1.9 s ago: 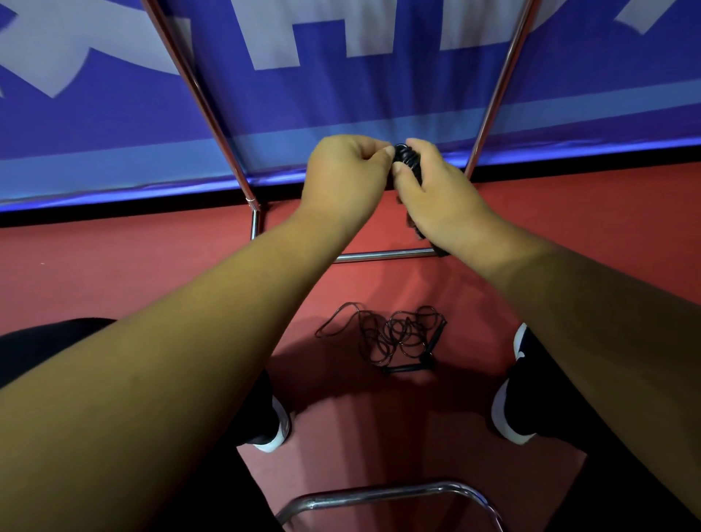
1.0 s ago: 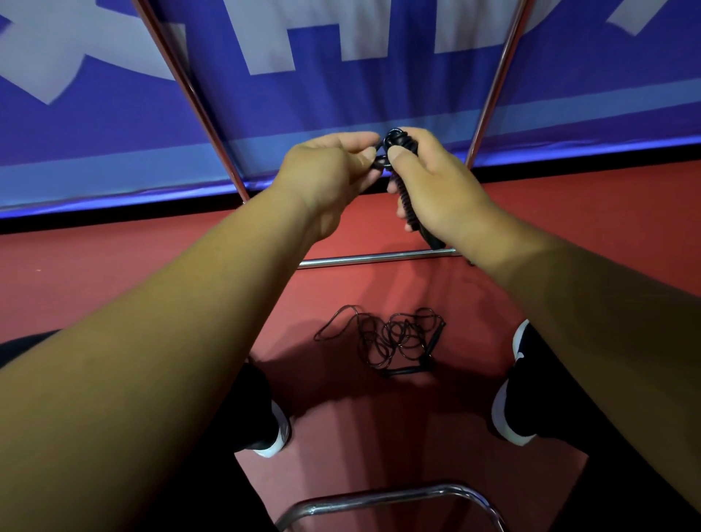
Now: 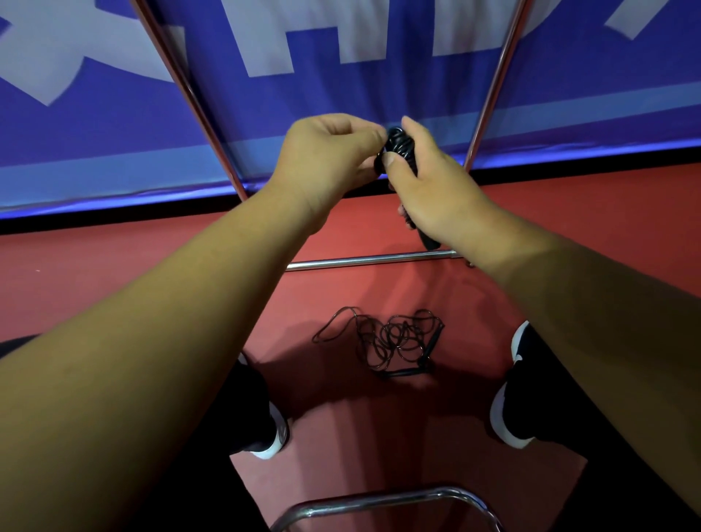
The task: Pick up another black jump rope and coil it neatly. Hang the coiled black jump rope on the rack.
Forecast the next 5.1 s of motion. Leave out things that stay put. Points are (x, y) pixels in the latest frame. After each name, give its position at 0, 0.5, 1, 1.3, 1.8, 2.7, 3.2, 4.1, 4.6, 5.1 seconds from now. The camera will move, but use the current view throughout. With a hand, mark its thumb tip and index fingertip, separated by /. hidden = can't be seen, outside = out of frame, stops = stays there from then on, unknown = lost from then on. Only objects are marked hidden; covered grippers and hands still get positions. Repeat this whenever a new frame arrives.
black jump rope: (403, 178) (396, 180) (401, 191) (395, 196) (389, 215) (358, 43) hidden outside outside outside
left hand: (377, 148)/(382, 148) (362, 155)/(359, 132) (364, 133)/(366, 128) (355, 134)/(357, 130) (370, 141)/(373, 139) outside unknown
right hand: (389, 153)/(407, 113) (377, 153)/(390, 115) (356, 175)/(364, 168) (352, 201)/(373, 198) (359, 232)/(364, 216) outside unknown

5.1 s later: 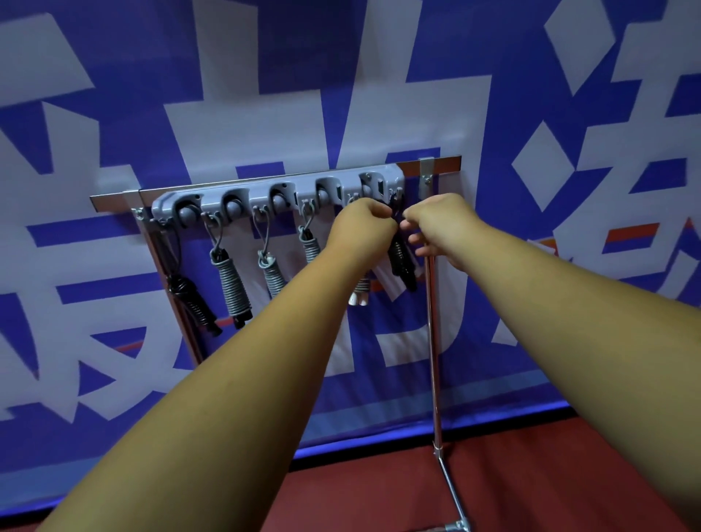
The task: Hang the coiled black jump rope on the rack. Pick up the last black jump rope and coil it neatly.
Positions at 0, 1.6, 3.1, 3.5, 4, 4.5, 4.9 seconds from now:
left hand: (391, 228)/(398, 219) outside (401, 528)/outside (343, 431)/(341, 437) (355, 495)/outside (355, 477)/(347, 504) (335, 473)/(334, 465)
right hand: (413, 220)/(406, 218) outside outside outside (366, 487)/(360, 494) (390, 472)/(395, 489) (378, 457)/(373, 490)

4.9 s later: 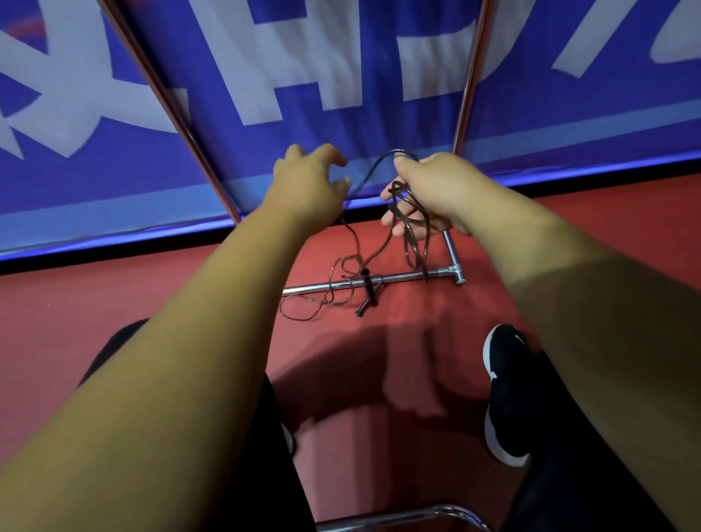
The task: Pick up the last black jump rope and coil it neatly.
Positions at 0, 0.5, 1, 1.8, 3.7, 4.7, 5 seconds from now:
thin black jump rope: (389, 236) (389, 226) (375, 217) (361, 257) (378, 293) (391, 299) (385, 297)
left hand: (343, 179)/(341, 175) (339, 183)/(356, 205) (318, 172)/(345, 183) (284, 168)/(299, 172) (354, 291)/(352, 298) (374, 311)/(374, 306) (373, 295)/(369, 305)
right hand: (398, 158)/(388, 197) (446, 139)/(420, 165) (408, 188)/(394, 196) (387, 158)/(394, 182) (397, 303)/(394, 305) (392, 318)/(384, 329) (393, 305)/(385, 315)

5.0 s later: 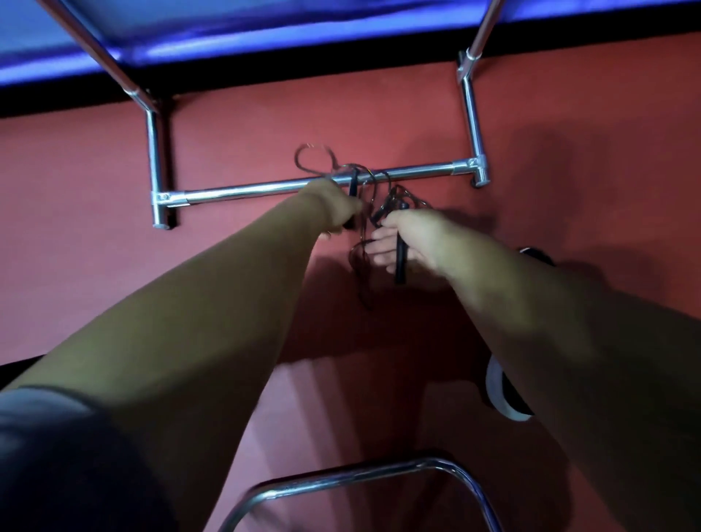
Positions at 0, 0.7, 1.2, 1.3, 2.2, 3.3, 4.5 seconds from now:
thin black jump rope: (372, 212) (437, 198) (255, 215) (262, 177) (207, 38) hidden hidden
left hand: (354, 206)/(347, 223) (310, 99)/(273, 45) unknown
right hand: (384, 224)/(371, 241) outside unknown

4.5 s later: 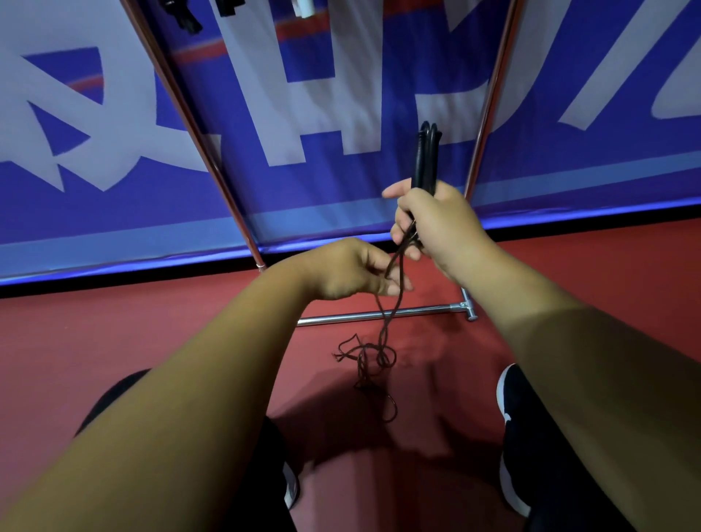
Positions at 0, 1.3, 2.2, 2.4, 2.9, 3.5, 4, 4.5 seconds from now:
thin black jump rope: (407, 241) (400, 256) (371, 287) (373, 298) (372, 291) (382, 291) (389, 283) (385, 255)
left hand: (392, 293)/(403, 287) (372, 286)/(365, 279) (373, 261)/(387, 242) (372, 270)/(392, 270) (374, 290)/(378, 277) (380, 284)/(388, 284) (378, 320)/(379, 315) (380, 225)/(378, 234)
right hand: (407, 207)/(390, 197) (395, 188)/(392, 201) (397, 337)/(366, 317) (401, 337)/(398, 335) (382, 313)/(388, 302) (407, 306)/(414, 321) (411, 266)/(393, 258) (415, 257)/(410, 254)

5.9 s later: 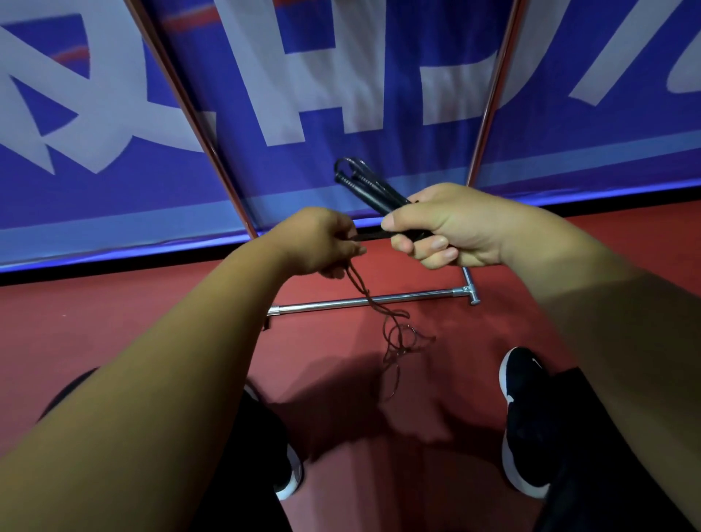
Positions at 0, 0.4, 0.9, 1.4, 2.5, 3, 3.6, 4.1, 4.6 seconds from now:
thin black jump rope: (381, 225) (369, 272) (394, 264) (386, 226) (406, 208) (404, 214) (376, 253) (401, 246) (385, 245)
left hand: (360, 249)/(349, 251) (367, 239)/(366, 227) (384, 264)/(385, 258) (364, 245)/(369, 243) (366, 227)/(381, 227) (374, 251)/(375, 246) (352, 245)/(365, 241) (374, 251)/(392, 237) (370, 270)/(371, 273)
right hand: (386, 228)/(398, 231) (400, 306)/(378, 305) (417, 280)/(411, 273) (374, 226)/(378, 222) (410, 184)/(409, 190) (407, 179)/(403, 197) (392, 273)/(414, 275) (417, 272)/(416, 266) (412, 252)/(390, 241)

